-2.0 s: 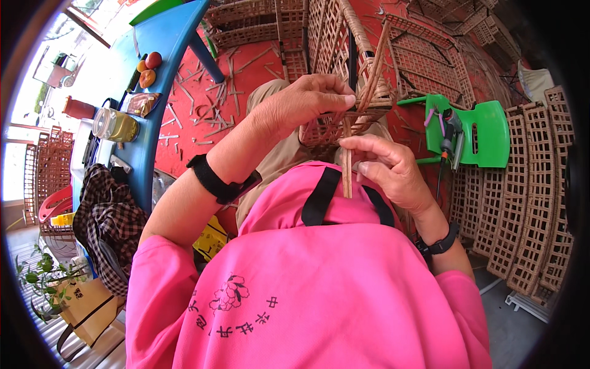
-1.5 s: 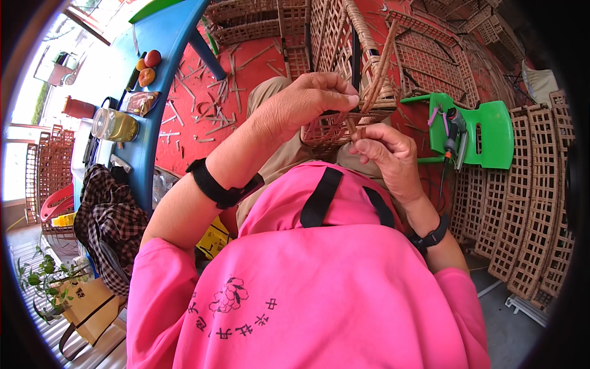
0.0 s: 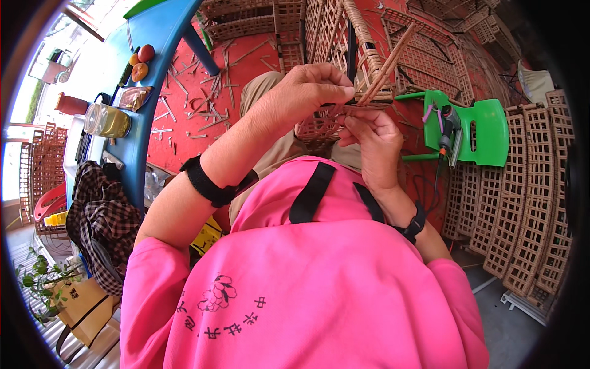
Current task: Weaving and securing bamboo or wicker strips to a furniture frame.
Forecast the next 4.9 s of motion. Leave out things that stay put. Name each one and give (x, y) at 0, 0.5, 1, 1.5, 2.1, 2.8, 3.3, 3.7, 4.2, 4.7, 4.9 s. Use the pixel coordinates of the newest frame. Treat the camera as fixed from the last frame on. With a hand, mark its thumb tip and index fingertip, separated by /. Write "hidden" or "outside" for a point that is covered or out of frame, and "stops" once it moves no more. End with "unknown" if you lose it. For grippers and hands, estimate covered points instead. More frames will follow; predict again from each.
woven wicker furniture frame: (337, 48) (334, 47) (331, 47) (329, 46) (332, 46) (329, 40) (342, 42) stops
short flat wicker strip: (347, 113) (352, 111) (362, 107) (357, 104) (380, 109) (342, 64) (358, 98) (355, 121) (350, 119) (354, 132) (353, 130)
left hand: (351, 93)/(349, 93) (355, 93)/(352, 94) (357, 93)/(354, 94) (355, 93)/(353, 95) (356, 95)/(354, 98) (348, 113)/(344, 79) (351, 113)/(347, 93) (356, 111)/(363, 97) (357, 101)/(363, 97) stops
right hand: (352, 117)/(352, 112) (359, 120)/(364, 110) (372, 130)/(375, 121) (361, 111)/(368, 105) (406, 110)/(419, 104) (335, 36)/(337, 35) (382, 17)/outside (367, 133)/(367, 126) (347, 129)/(353, 124) (360, 138)/(359, 123) (357, 138)/(354, 122)

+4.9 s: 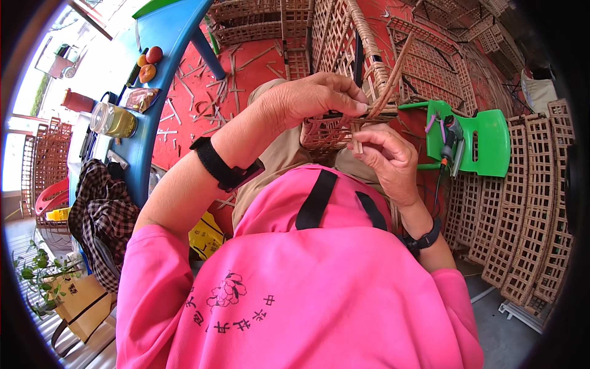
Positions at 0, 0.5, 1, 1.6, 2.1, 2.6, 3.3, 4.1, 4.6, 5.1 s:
short flat wicker strip: (357, 140) (355, 126) (356, 124) (362, 119) (365, 118) (366, 117) (364, 117) (369, 114) (367, 118) (370, 119)
right hand: (360, 148)/(358, 133) (359, 128)/(355, 131) (362, 126)/(361, 124) (368, 125)/(369, 122) (376, 131)/(373, 122) (373, 136)/(369, 119) (372, 134)/(367, 116) (374, 122)/(373, 108) (372, 126)/(379, 122) (376, 122)/(385, 120)

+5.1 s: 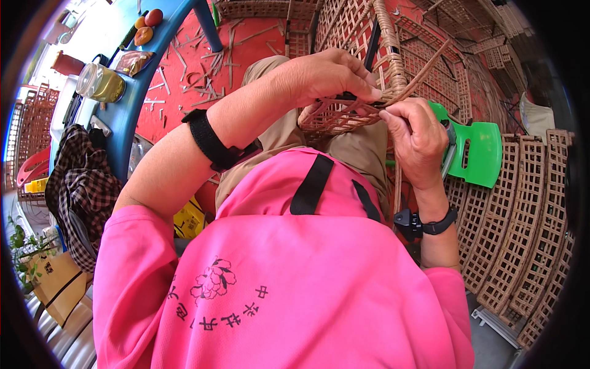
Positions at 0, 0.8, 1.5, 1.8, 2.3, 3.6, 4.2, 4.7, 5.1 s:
woven wicker furniture frame: (358, 41) (360, 39) (357, 39) (357, 35) (356, 14) outside outside outside outside
short flat wicker strip: (378, 108) (378, 108) (386, 113) (383, 96) (372, 88) hidden hidden hidden hidden
left hand: (376, 98)/(370, 95) (377, 100)/(376, 101) (382, 98)/(375, 98) (375, 78)/(371, 87) (365, 107)/(360, 97) (363, 101)/(362, 101) (365, 98)/(363, 99) (363, 99)/(363, 101) (365, 93)/(365, 98)
right hand: (385, 113)/(395, 112) (386, 116)/(392, 110) (391, 117)/(401, 114) (392, 98)/(401, 96) (375, 91)/(382, 89) (395, 73)/(394, 66) (380, 67)/(392, 52) (407, 83)/(409, 80) (354, 32)/(387, 21)

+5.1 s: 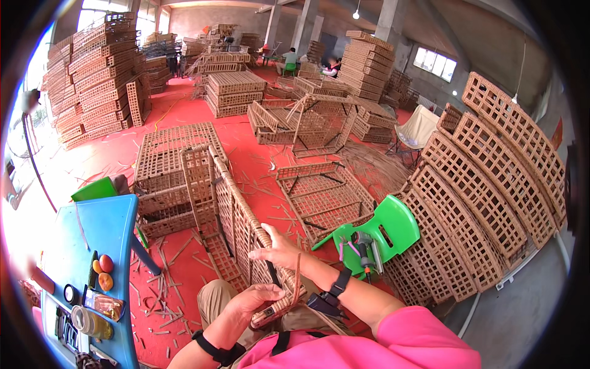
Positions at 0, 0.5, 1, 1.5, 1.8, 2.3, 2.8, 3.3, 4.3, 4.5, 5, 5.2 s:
woven wicker furniture frame: (238, 229) (229, 233) (230, 218) (224, 214) (228, 214) (228, 217) (227, 218) (231, 215) (231, 223) (231, 220) (244, 246) (248, 245)
left hand: (281, 292)/(283, 294) (275, 290)/(278, 292) (277, 260)/(280, 262) (272, 271)/(276, 272) (274, 273)/(279, 274) (272, 273)/(274, 274) (270, 274)/(273, 275) (270, 275)/(272, 274) (272, 276)/(276, 274) (276, 279)/(281, 279) (278, 267)/(280, 270) (278, 269)/(282, 271)
right hand: (252, 253)/(267, 222) (256, 246)/(251, 216) (255, 222)/(253, 192) (250, 230)/(248, 203) (278, 185)/(272, 165) outside outside outside/(160, 362) outside/(148, 325) outside/(159, 304) (317, 234)/(306, 207) (337, 233)/(338, 220)

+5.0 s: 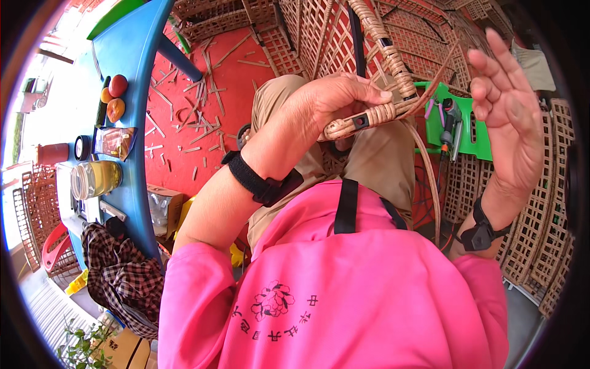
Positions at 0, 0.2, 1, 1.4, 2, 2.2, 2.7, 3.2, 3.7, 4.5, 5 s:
woven wicker furniture frame: (339, 42) (345, 45) (351, 45) (358, 58) (349, 46) (343, 40) (343, 40) (345, 41) (339, 43) (343, 38) (355, 23)
gray pneumatic staple gun: (451, 124) (451, 124) (451, 121) (453, 117) (510, 157) (492, 212) (437, 185) (425, 186) (406, 179) (516, 153) (475, 119)
left hand: (386, 94)/(386, 101) (385, 98)/(388, 103) (368, 102)/(365, 106) (381, 101)/(378, 106) (386, 94)/(388, 99) (388, 92)/(391, 96) (392, 94)/(393, 101) (392, 90)/(394, 96) (390, 94)/(395, 107) (382, 100)/(373, 98) (379, 108)/(360, 107)
right hand: (512, 98)/(483, 38) (471, 97)/(470, 80) (442, 128)/(449, 132) (444, 126)/(454, 122) (507, 186)/(506, 170) (484, 248)/(489, 211) (469, 210)/(475, 169) (472, 197)/(476, 156) (475, 173)/(474, 133) (507, 177)/(498, 158) (446, 134)/(460, 128)

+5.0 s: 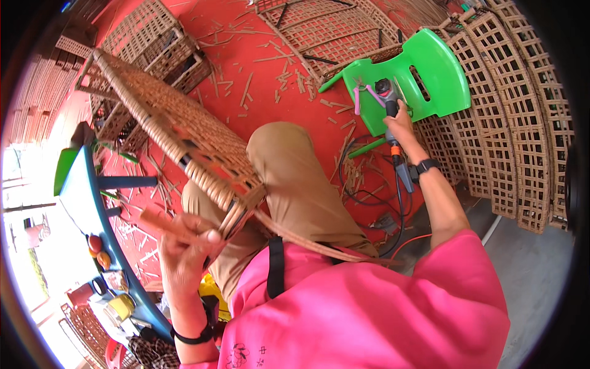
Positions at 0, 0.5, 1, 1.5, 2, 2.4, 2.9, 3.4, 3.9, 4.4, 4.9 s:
woven wicker furniture frame: (180, 129) (188, 123) (190, 154) (193, 155) (193, 155) (193, 155) (193, 155) (193, 155) (174, 156) stops
gray pneumatic staple gun: (391, 101) (393, 89) (372, 145) stops
purple-handled snips: (365, 96) (365, 96) (359, 87) (365, 87) (354, 76) (233, 328) (203, 355) (243, 210) (232, 235) (232, 235) (238, 232)
left hand: (214, 233)/(208, 233) (209, 230)/(207, 235) (206, 225)/(216, 231) (207, 221)/(213, 231) (161, 230)/(177, 231) (259, 337)/(231, 297) (218, 311)/(182, 276) (171, 216)/(188, 202) (204, 228)/(208, 219) (206, 230)/(208, 219) (205, 224)/(210, 219)
right hand: (388, 116)/(402, 98) (376, 97)/(389, 85) (369, 86)/(371, 83) (375, 90)/(378, 90) (373, 83)/(370, 80) (307, 316)/(292, 266) outside/(226, 245) (308, 240)/(286, 151) (315, 227)/(246, 187) (310, 211)/(245, 185) (310, 210)/(258, 188)

